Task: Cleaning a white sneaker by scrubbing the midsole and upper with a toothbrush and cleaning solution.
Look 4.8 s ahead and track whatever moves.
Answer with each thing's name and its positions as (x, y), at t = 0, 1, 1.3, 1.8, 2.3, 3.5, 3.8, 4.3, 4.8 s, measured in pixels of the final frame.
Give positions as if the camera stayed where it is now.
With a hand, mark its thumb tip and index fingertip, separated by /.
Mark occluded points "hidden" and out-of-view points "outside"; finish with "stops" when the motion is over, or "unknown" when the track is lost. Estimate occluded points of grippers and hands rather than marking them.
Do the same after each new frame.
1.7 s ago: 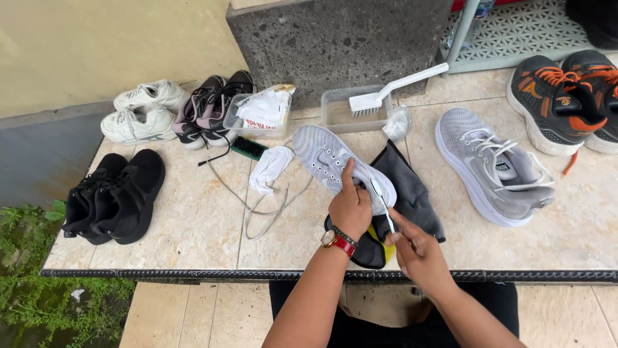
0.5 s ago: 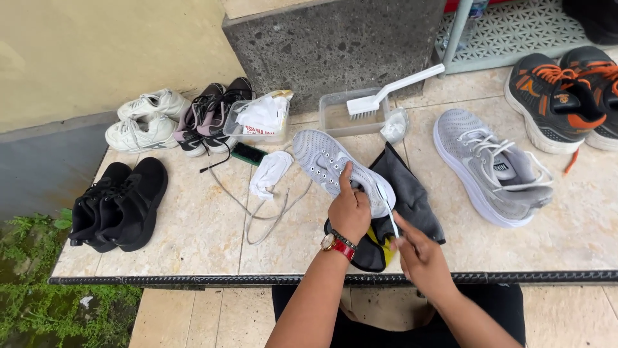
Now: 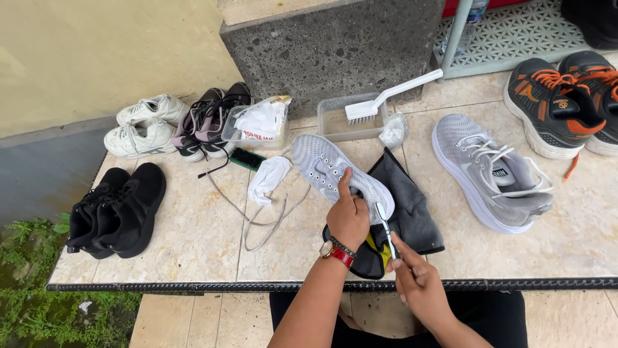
white and blue toothbrush: (388, 232) (379, 210) (382, 216) (383, 204) (386, 213) (380, 209) (387, 214) (383, 203) (391, 221)
right hand: (396, 262)/(393, 234) (386, 235)/(383, 210) (392, 242)/(386, 214) (395, 229)/(388, 203) (400, 238)/(391, 211) (392, 236)/(385, 209) (396, 237)/(392, 211) (390, 225)/(386, 200) (397, 248)/(395, 219)

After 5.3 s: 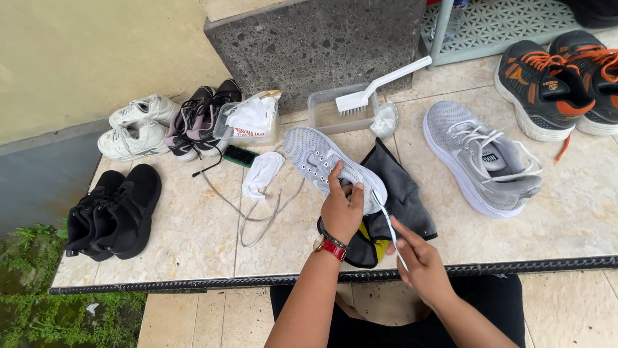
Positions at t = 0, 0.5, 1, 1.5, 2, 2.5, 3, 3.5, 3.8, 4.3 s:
light grey unlaced sneaker: (333, 167) (331, 169) (330, 170) (329, 169) (328, 168) (326, 169) (326, 170) (325, 173) (324, 172) (317, 170)
white and blue toothbrush: (390, 224) (383, 208) (382, 207) (386, 220) (386, 218) (380, 206) (379, 203) (420, 168) (417, 160) (367, 163)
grey and yellow microfiber cloth: (399, 200) (399, 200) (399, 200) (399, 200) (399, 200) (399, 200) (399, 200) (394, 204) (395, 202) (369, 214)
left hand: (359, 186)/(340, 163) (356, 189)/(340, 165) (352, 189)/(339, 164) (353, 186)/(342, 163) (355, 187)/(344, 163) (353, 188)/(341, 164) (353, 186)/(341, 163) (370, 204)/(322, 173) (367, 209)/(333, 185) (364, 210)/(355, 187)
right hand: (399, 243)/(392, 218) (394, 229)/(387, 205) (392, 228)/(385, 203) (397, 246)/(392, 221) (395, 241)/(390, 216) (391, 225)/(383, 201) (391, 226)/(382, 200) (414, 186)/(413, 178) (412, 183)/(410, 180) (356, 191)/(359, 177)

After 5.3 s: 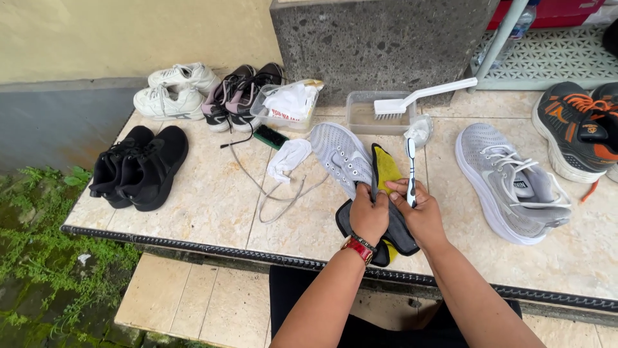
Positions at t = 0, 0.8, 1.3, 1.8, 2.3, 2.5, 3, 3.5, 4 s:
white and blue toothbrush: (411, 172) (414, 168) (405, 176) (429, 168) (432, 175) (419, 176) (416, 171) (419, 172) (412, 177)
left hand: (381, 190)/(376, 195) (391, 191)/(387, 188) (375, 189)/(379, 187) (396, 202)/(380, 183) (388, 196)/(379, 180) (388, 197)/(380, 181) (389, 200)/(379, 186) (388, 202)/(381, 187) (389, 206)/(378, 190)
right hand: (390, 193)/(387, 183) (396, 184)/(397, 183) (388, 191)/(394, 182) (404, 179)/(402, 179) (400, 184)/(405, 181) (392, 188)/(398, 183) (386, 187)/(396, 179) (399, 181)/(399, 182) (389, 190)/(396, 186)

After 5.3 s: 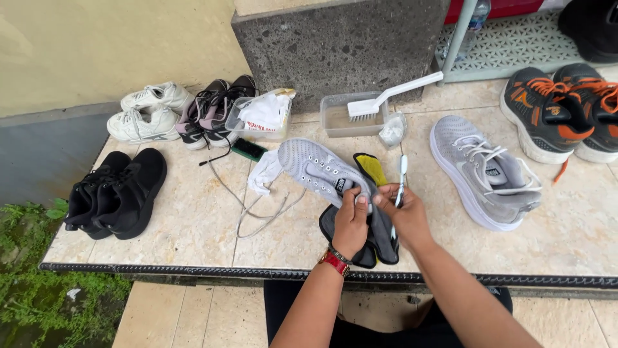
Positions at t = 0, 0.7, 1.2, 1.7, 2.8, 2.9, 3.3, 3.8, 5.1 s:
white and blue toothbrush: (401, 189) (395, 183) (401, 179) (441, 163) (410, 137) (406, 140) (405, 141) (404, 141) (399, 146)
grey and yellow microfiber cloth: (376, 215) (374, 216) (380, 215) (394, 208) (394, 200) stops
left hand: (357, 196)/(360, 189) (358, 198)/(362, 191) (360, 197)/(360, 190) (359, 199)/(359, 193) (360, 207)/(360, 199) stops
right hand: (372, 196)/(380, 191) (377, 188)/(381, 189) (386, 183)/(386, 186) (418, 174)/(425, 169) (415, 153)/(413, 142) (407, 158)/(411, 146) (408, 152)/(407, 138) (405, 150)/(405, 137) (398, 154)/(400, 143)

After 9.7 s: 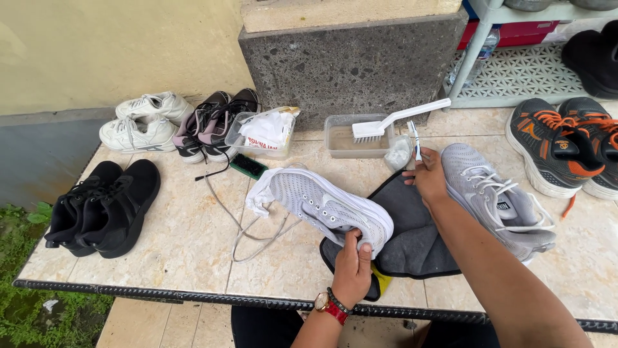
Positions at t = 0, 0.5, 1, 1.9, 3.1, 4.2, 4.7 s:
light grey unlaced sneaker: (331, 207) (329, 206) (327, 209) (327, 210) (329, 214) (363, 212) (374, 213)
white and blue toothbrush: (418, 149) (412, 172) (411, 178) (413, 169) (435, 214) (446, 291) (456, 301)
left hand: (367, 246)/(366, 235) (365, 246)/(366, 233) (364, 248)/(364, 236) (363, 251)/(363, 237) (367, 255)/(359, 236) (360, 257)/(365, 237) (365, 265)/(374, 249)
right hand: (418, 161)/(421, 150) (410, 186)/(413, 169) (410, 182)/(411, 170) (414, 179)/(415, 166) (444, 228)/(432, 207) (458, 313)/(446, 285) (469, 324)/(455, 292)

